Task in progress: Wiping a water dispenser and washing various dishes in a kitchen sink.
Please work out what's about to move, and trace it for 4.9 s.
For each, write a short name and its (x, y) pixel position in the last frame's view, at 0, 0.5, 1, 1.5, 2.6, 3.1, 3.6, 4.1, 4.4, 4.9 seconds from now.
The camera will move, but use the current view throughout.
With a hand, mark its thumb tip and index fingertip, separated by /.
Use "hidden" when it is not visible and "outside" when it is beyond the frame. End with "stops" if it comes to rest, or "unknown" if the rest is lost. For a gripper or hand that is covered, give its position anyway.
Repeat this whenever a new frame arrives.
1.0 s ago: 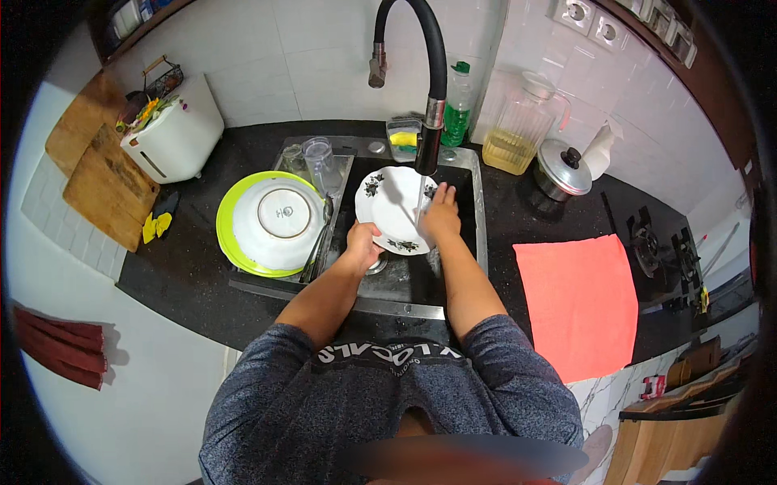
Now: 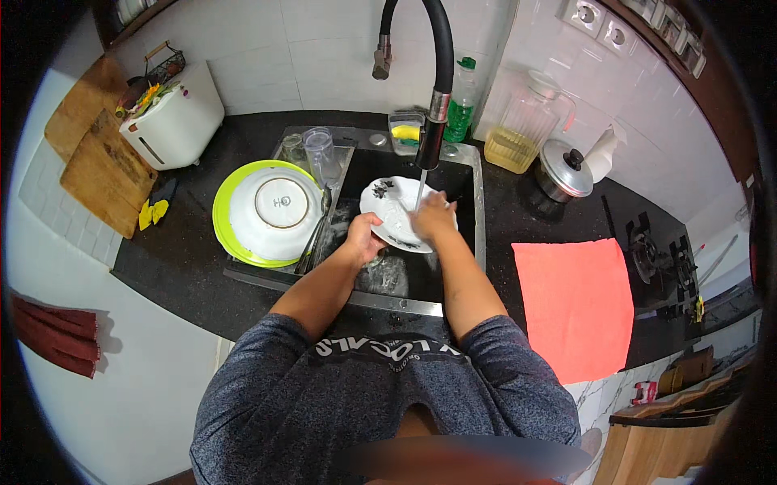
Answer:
white plate with black floral pattern: (404, 215) (411, 217) (404, 209) (418, 199) (401, 216) (397, 215) (402, 212) (342, 190) (268, 179) (273, 190)
left hand: (379, 219)/(390, 209) (386, 222)/(394, 213) (379, 213)/(385, 209) (389, 214)/(383, 195) (394, 205)/(399, 200) (389, 204)/(394, 202) (392, 200)/(401, 201) (317, 179)/(327, 173) (235, 174)/(245, 165) (244, 180)/(250, 171)
right hand: (414, 214)/(422, 201) (391, 212)/(403, 192) (434, 205)/(451, 188) (464, 194)/(467, 182) (412, 183)/(417, 180) (364, 131)/(377, 101) (358, 90)/(372, 66) (420, 189)/(412, 178) (391, 231)/(392, 227) (397, 233)/(402, 232)

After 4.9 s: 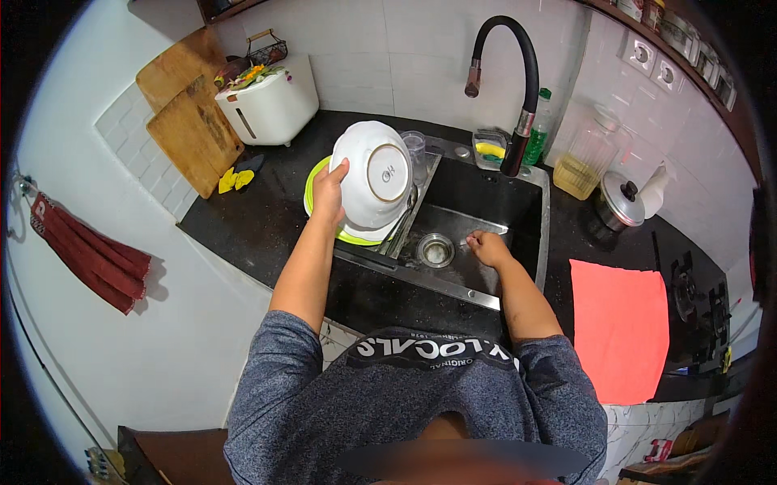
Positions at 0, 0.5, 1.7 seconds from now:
white plate with black floral pattern: (371, 175) (369, 190) (364, 197)
left hand: (347, 161)/(351, 156) (345, 178)/(348, 172) (388, 241)/(401, 217)
right hand: (469, 238)/(472, 239) (467, 237)/(469, 239) (468, 259)/(471, 247)

